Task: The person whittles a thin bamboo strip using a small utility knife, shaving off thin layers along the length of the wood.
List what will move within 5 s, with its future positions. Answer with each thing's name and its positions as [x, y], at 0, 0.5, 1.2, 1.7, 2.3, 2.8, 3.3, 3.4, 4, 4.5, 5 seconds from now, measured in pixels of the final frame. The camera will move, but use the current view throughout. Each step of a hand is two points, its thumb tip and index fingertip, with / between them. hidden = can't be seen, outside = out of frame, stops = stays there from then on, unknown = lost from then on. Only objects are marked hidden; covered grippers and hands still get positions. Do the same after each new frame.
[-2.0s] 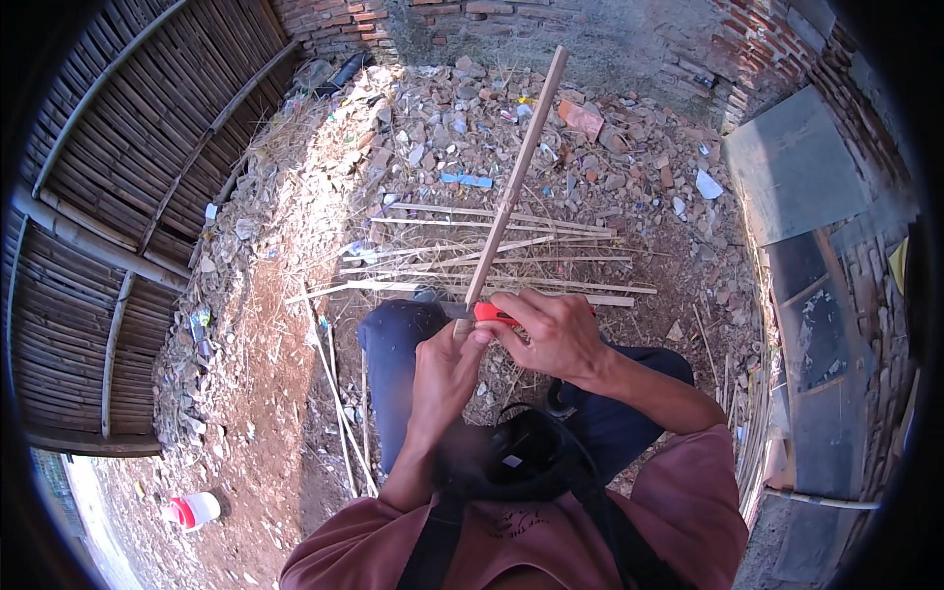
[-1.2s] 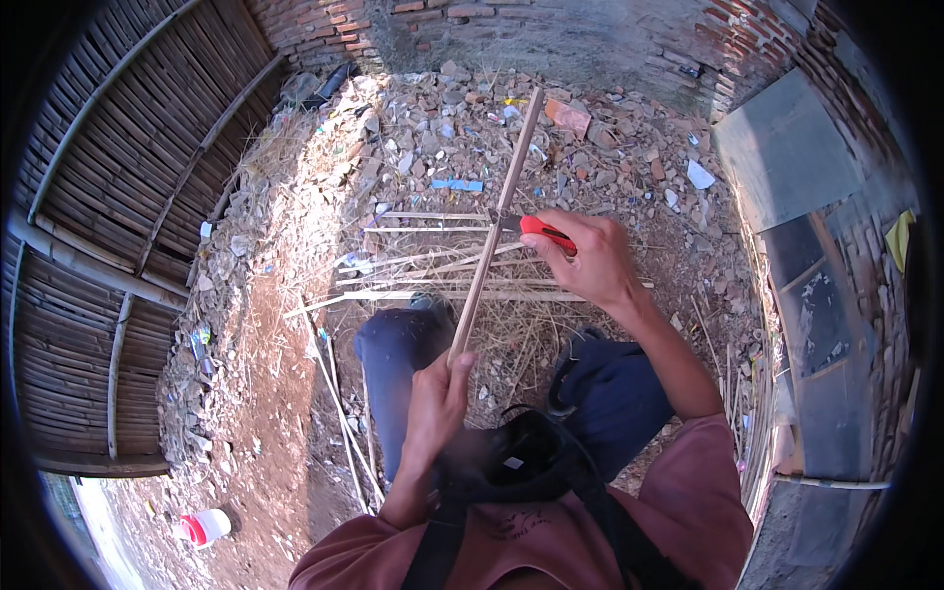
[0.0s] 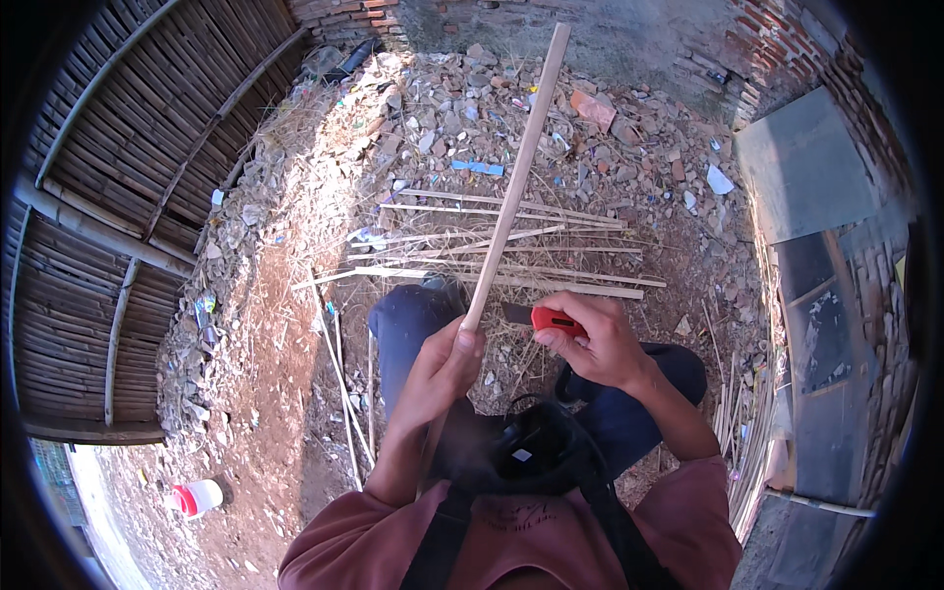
long flat bamboo strip: [506, 218] [533, 217] [538, 211] [547, 213] [554, 207] [552, 207] [550, 257] [551, 260] [522, 242] [531, 236] [544, 232]
red utility knife: [550, 319] [524, 339] [522, 337] [525, 332] [529, 331] [529, 331] [600, 255] [617, 230] [677, 194] [566, 313] [515, 361]
left hand: [468, 329]/[475, 352] [520, 370]/[511, 341] [515, 341]/[501, 338] [516, 338]/[493, 338] [515, 345]/[490, 340] [512, 349]/[487, 342] [506, 376]/[481, 376] [502, 380]/[479, 380] [495, 373]/[469, 373] [513, 379]/[476, 367] [513, 385]/[497, 354]
right hand: [536, 332]/[542, 307] [517, 359]/[517, 331] [517, 350]/[516, 325] [524, 343]/[519, 315] [528, 339]/[521, 313] [527, 340]/[522, 314] [590, 261]/[596, 235] [604, 241]/[609, 218] [664, 182]/[669, 176] [555, 324]/[557, 298] [508, 375]/[508, 350]

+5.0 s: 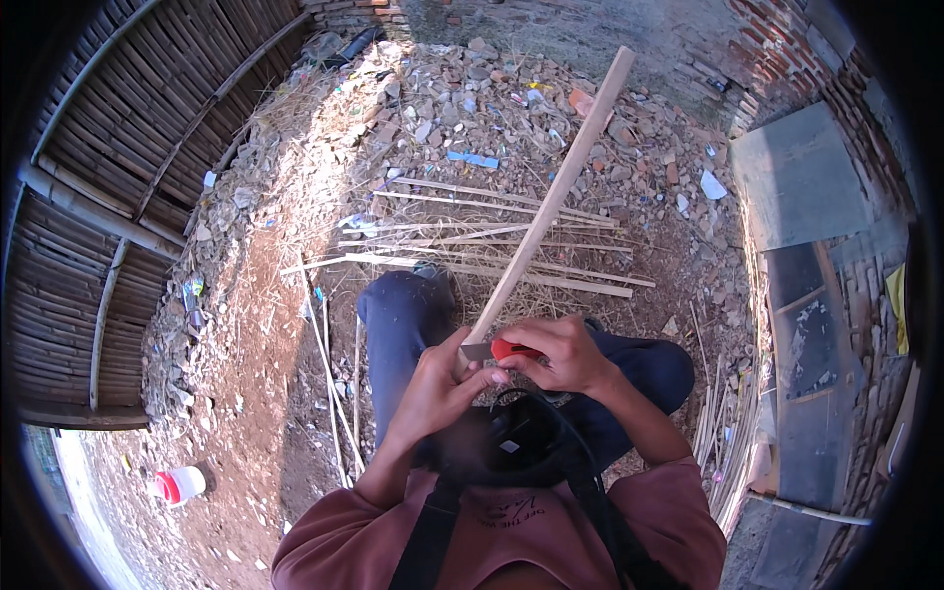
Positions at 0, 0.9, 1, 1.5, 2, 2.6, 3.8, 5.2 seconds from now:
long flat bamboo strip: [541, 223] [535, 216] [534, 213] [545, 229] [524, 205] [529, 209] [530, 233] [489, 253]
red utility knife: [507, 350] [507, 338] [507, 335] [581, 258] [506, 336] [510, 326] [621, 127] [599, 223]
left hand: [505, 374]/[490, 342] [509, 348]/[476, 366] [510, 345]/[478, 368] [508, 359]/[473, 386] [506, 357]/[483, 352] [508, 340]/[490, 341] [483, 352]/[470, 359] [484, 270]/[467, 262]
right hand: [501, 363]/[501, 338] [506, 346]/[500, 319] [507, 343]/[503, 315] [565, 270]/[571, 238] [500, 348]/[499, 317] [509, 335]/[508, 305] [605, 139]/[607, 124] [581, 229]/[584, 196]

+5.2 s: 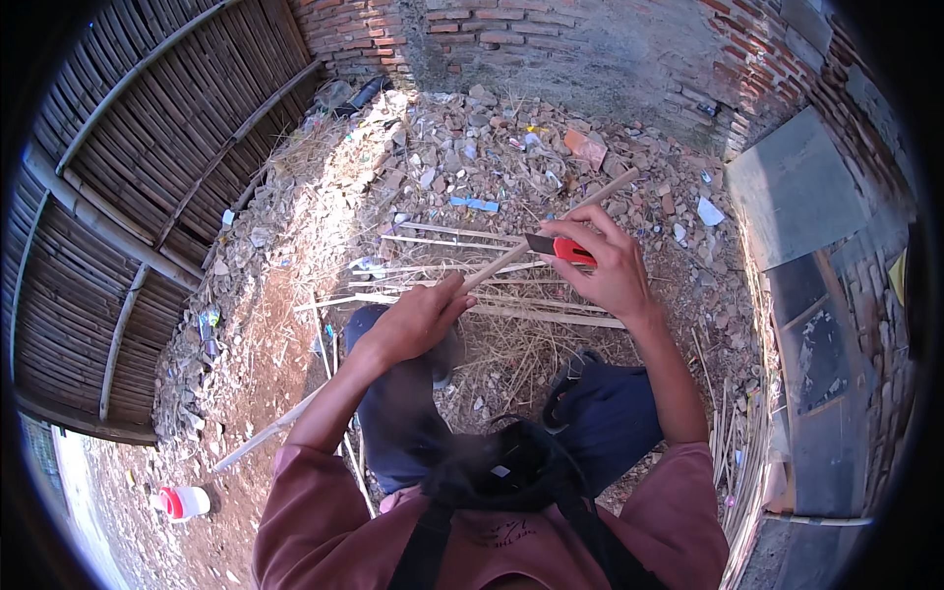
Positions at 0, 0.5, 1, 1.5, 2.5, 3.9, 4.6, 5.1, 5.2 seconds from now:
long flat bamboo strip: [472, 282] [464, 308] [388, 251] [365, 140] [507, 122] [530, 210] [541, 234] stops
red utility knife: [569, 249] [596, 239] [596, 240] [536, 278] [574, 241] [590, 263] [523, 308] stops
left hand: [469, 298]/[455, 292] [464, 325]/[459, 303] [462, 358]/[458, 339] [474, 240]/[472, 218] [530, 271]/[542, 260] [466, 326]/[465, 302] [492, 335]/[477, 308] [519, 336]/[492, 307] [523, 338]/[492, 306]
right hand: [553, 256]/[554, 226] [568, 260]/[577, 256] [563, 254]/[567, 262] [512, 278]/[497, 274] [526, 250]/[522, 221] [555, 283]/[561, 251] [509, 326]/[507, 291] stops

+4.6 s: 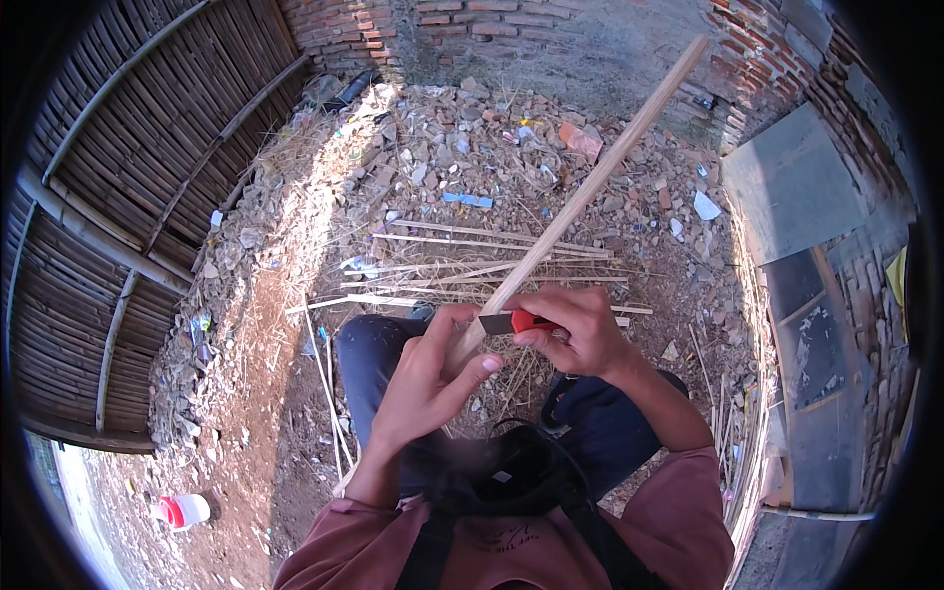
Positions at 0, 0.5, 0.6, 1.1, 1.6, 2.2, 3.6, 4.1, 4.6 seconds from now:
long flat bamboo strip: [546, 243] [549, 245] [549, 245] [536, 238] [541, 239] [545, 240] [541, 224] [545, 217] [538, 211]
red utility knife: [527, 322] [527, 328] [528, 328] [524, 311] [524, 308] [526, 319] [527, 313] [522, 308] [524, 291]
left hand: [495, 352]/[478, 322] [523, 353]/[494, 321] [527, 354]/[494, 320] [518, 332]/[481, 315] [528, 335]/[491, 316] [529, 344]/[496, 314] [519, 334]/[485, 312] [511, 326]/[480, 307] [512, 309]/[476, 305]
right hand: [512, 341]/[510, 304] [514, 350]/[503, 309] [515, 349]/[505, 310] [511, 328]/[512, 293] [516, 319]/[516, 282] [517, 336]/[509, 303] [519, 329]/[507, 295] [512, 326]/[507, 295] [507, 306]/[514, 268]

